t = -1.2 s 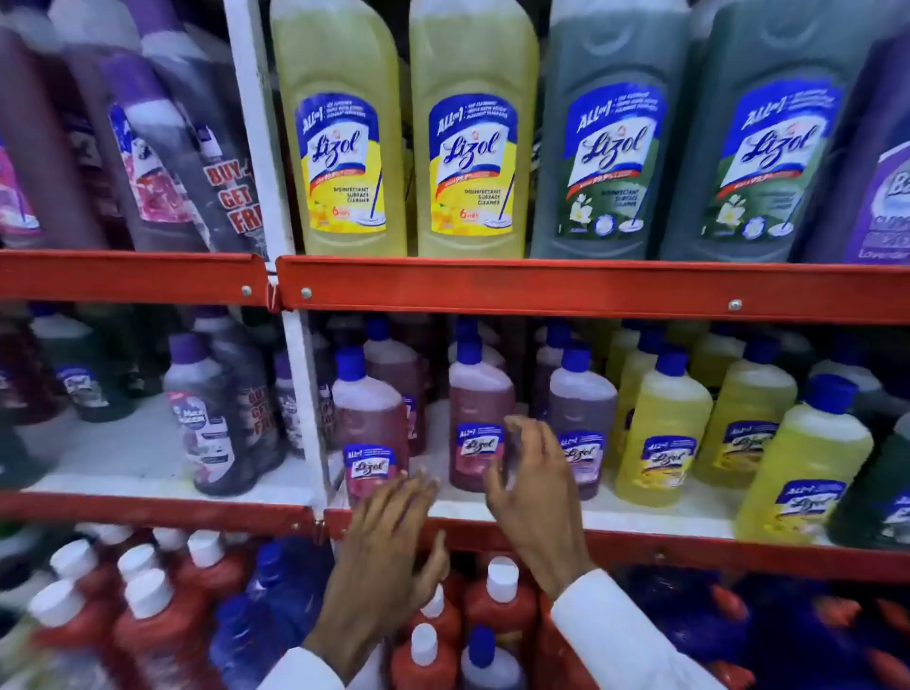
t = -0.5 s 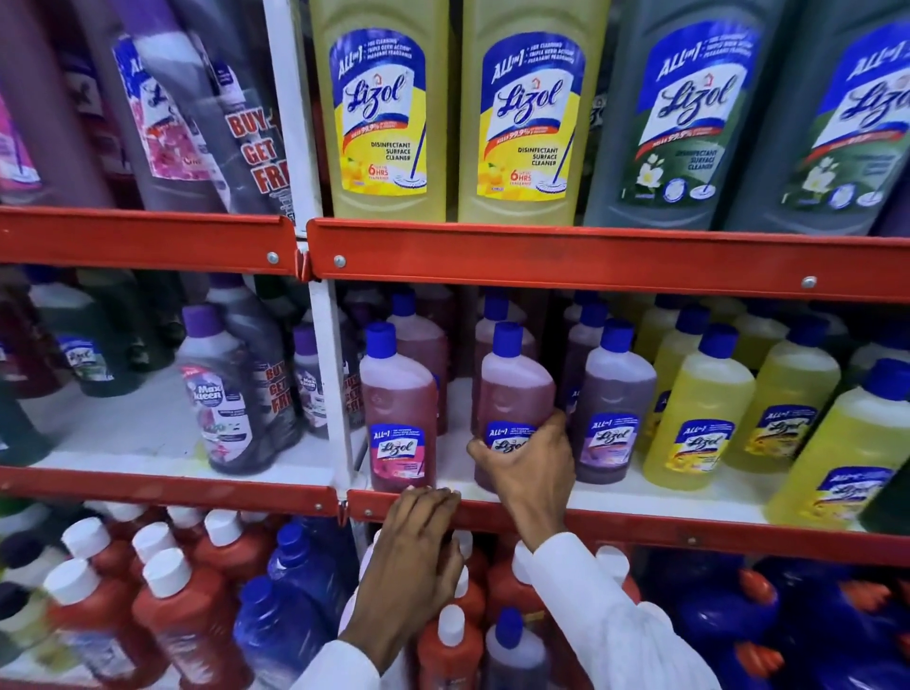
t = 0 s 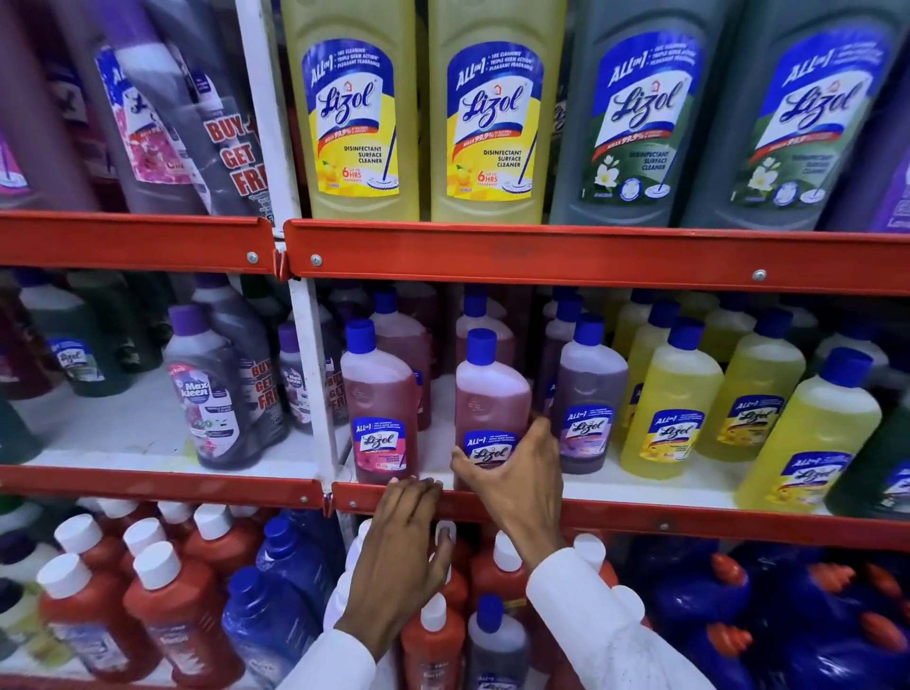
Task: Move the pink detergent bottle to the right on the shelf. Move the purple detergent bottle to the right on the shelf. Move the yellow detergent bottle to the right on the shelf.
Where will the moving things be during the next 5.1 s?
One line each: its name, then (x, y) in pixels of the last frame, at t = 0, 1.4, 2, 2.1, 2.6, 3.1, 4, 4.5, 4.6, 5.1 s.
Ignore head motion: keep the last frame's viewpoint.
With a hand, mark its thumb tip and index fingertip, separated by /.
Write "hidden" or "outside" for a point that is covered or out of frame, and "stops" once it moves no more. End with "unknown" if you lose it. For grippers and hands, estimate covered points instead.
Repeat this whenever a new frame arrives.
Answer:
purple Lizol bottle with blue cap: (587, 398) (587, 398) (587, 398) (587, 398) (587, 398) (587, 398) (587, 398) (591, 422) stops
yellow Lizol bottle with blue cap: (671, 403) (683, 401) (681, 411) (686, 417) (692, 426) stops
left hand: (446, 531)/(440, 491) (457, 528)/(451, 492) (464, 522)/(452, 498) (462, 523)/(452, 497) (463, 525)/(451, 495) (481, 484)/(465, 442) (463, 475)/(441, 443) (578, 491)/(561, 452) (579, 486)/(568, 450) (571, 485)/(558, 453)
right hand: (454, 449)/(522, 424) (637, 442)/(688, 429) (635, 447)/(709, 441) (638, 454)/(716, 447) (674, 455)/(764, 440) (508, 485)/(510, 441) (527, 493)/(528, 457) (605, 508)/(610, 449) (608, 507)/(610, 448) (608, 501)/(618, 451)

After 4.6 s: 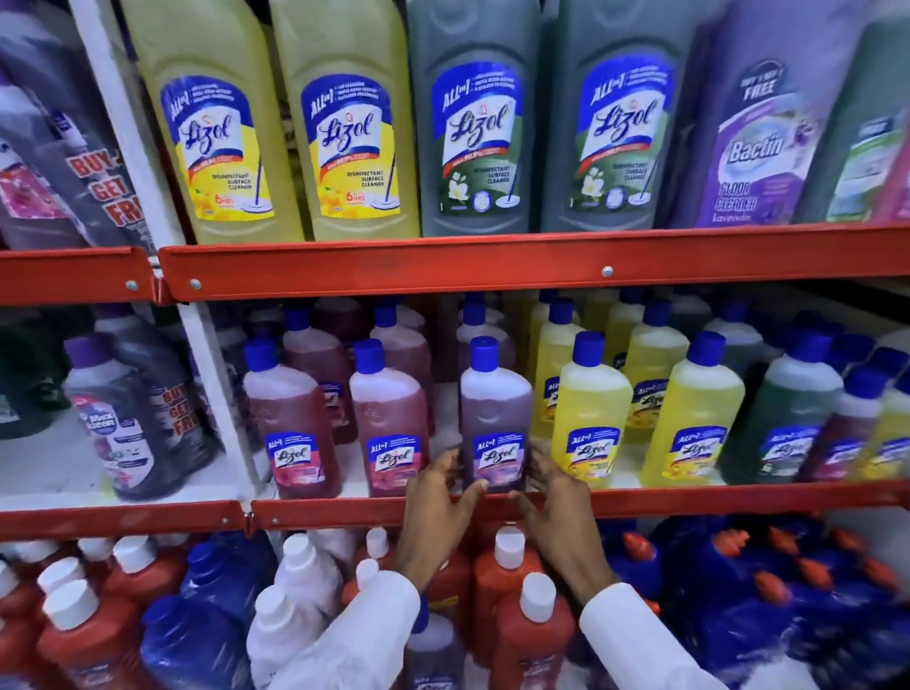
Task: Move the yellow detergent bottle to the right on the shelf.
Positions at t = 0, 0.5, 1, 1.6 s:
left hand: (487, 480)/(476, 447) (482, 480)/(470, 451) (533, 488)/(538, 469) (582, 476)/(569, 465)
right hand: (516, 498)/(518, 442) (516, 492)/(525, 443) (605, 483)/(626, 442) (602, 487)/(609, 439)

